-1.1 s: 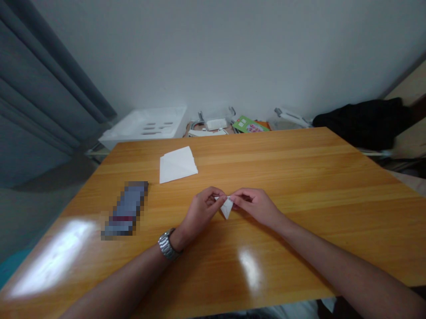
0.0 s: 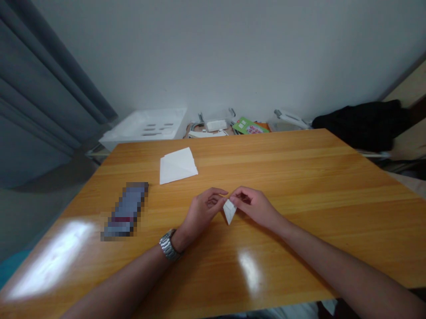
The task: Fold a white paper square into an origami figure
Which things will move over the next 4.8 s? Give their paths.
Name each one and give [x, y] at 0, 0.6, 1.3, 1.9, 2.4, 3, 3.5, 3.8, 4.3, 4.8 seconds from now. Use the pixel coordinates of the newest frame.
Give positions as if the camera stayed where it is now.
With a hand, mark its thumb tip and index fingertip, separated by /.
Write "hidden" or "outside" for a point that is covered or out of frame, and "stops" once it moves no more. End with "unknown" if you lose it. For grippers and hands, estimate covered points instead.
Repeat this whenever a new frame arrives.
folded white origami paper: [229, 210] [236, 202] [233, 200] [231, 198] [231, 197] [231, 198] [230, 196] stops
left hand: [227, 199]/[226, 195] [228, 207]/[234, 199] [229, 211]/[233, 196] [230, 212]/[235, 197] [230, 214]/[233, 197] [231, 218]/[234, 196] [228, 214]/[235, 199] [228, 211]/[235, 198] [227, 211]/[237, 199] [226, 201]/[228, 188]
right hand: [231, 199]/[231, 201] [237, 191]/[237, 194] [236, 192]/[234, 192] [236, 200]/[230, 190] [242, 198]/[234, 190] [240, 198]/[232, 190] [241, 198]/[235, 195] [240, 202]/[231, 193] [238, 196]/[230, 187] [235, 196]/[230, 188]

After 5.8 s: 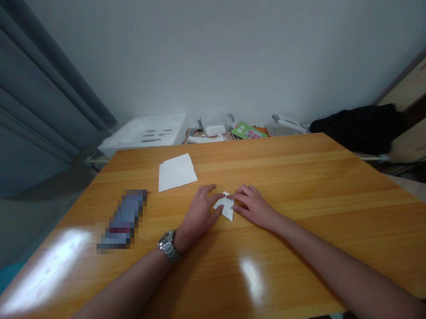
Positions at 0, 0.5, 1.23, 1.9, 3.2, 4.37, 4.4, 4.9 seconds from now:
folded white origami paper: [226, 206] [228, 207] [229, 208] [227, 207] [227, 208] [227, 201] [227, 201] [226, 195]
left hand: [221, 205]/[225, 196] [221, 206]/[225, 196] [225, 213]/[229, 208] [225, 213]/[232, 206] [222, 210]/[225, 200] [220, 198]/[219, 200] [220, 197]/[219, 199] [221, 193]/[220, 189]
right hand: [233, 207]/[228, 199] [236, 204]/[236, 203] [235, 215]/[230, 210] [233, 213]/[234, 216] [235, 206]/[231, 208] [232, 199]/[234, 199] [232, 199]/[234, 199] [229, 198]/[229, 191]

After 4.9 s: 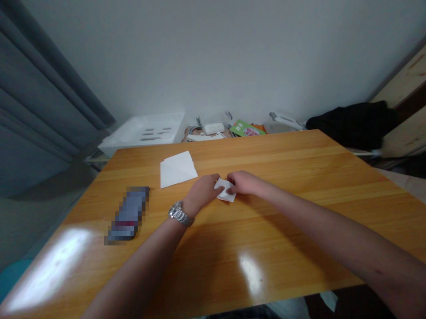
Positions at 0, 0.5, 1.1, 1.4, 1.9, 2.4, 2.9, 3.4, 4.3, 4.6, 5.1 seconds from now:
folded white origami paper: [226, 190] [225, 190] [225, 193] [229, 197] [228, 195] [228, 192] [228, 195] [229, 197] [231, 208] [232, 204] [231, 211]
left hand: [221, 187]/[220, 184] [222, 187]/[222, 182] [220, 190]/[217, 186] [220, 193]/[221, 189] [221, 191]/[223, 191] [222, 190]/[223, 192] [224, 198]/[229, 194] [221, 196]/[226, 192] [229, 197]/[227, 200] [225, 194]/[224, 197] [230, 197]/[227, 201]
right hand: [229, 193]/[229, 186] [229, 194]/[229, 188] [230, 197]/[230, 191] [234, 200]/[227, 188] [235, 196]/[229, 189] [235, 189]/[227, 186] [234, 192]/[229, 188] [235, 195]/[233, 192] [234, 201]/[230, 193] [236, 192]/[236, 192] [234, 195]/[233, 198]

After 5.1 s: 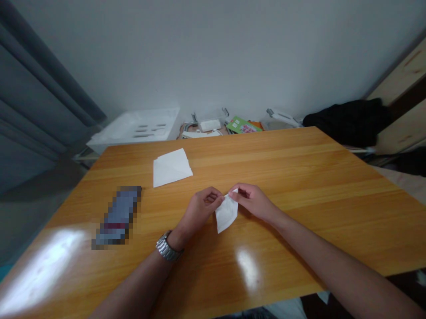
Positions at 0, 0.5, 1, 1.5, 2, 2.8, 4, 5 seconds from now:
folded white origami paper: [226, 212] [226, 215] [224, 216] [226, 203] [224, 199] [230, 202] stops
left hand: [225, 197]/[222, 201] [227, 199]/[224, 202] [227, 200]/[224, 203] [226, 196]/[224, 194] [220, 197]/[221, 190] [223, 197]/[222, 190] [213, 192]/[220, 192] [216, 190]/[218, 187]
right hand: [230, 194]/[228, 198] [229, 195]/[226, 200] [228, 200]/[226, 202] [234, 189]/[232, 193] [233, 193]/[232, 195] [231, 193]/[233, 197] [228, 205]/[229, 205] [228, 203]/[229, 202]

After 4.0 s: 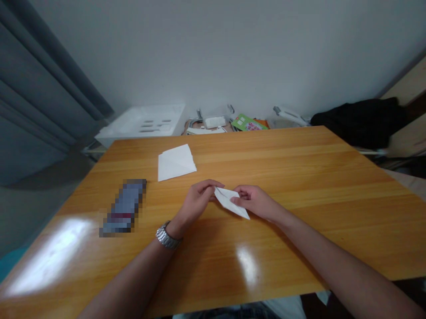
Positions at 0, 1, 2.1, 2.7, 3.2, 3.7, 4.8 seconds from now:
left hand: [216, 188]/[223, 188] [219, 185]/[221, 183] [225, 189]/[223, 190] [221, 187]/[223, 194] [229, 197]/[229, 199] [226, 191]/[225, 195] [230, 197]/[229, 199]
right hand: [230, 201]/[231, 201] [230, 198]/[231, 198] [231, 197]/[233, 203] [230, 199]/[230, 204] [230, 201]/[233, 207] [234, 192]/[233, 196] [232, 196]/[231, 202]

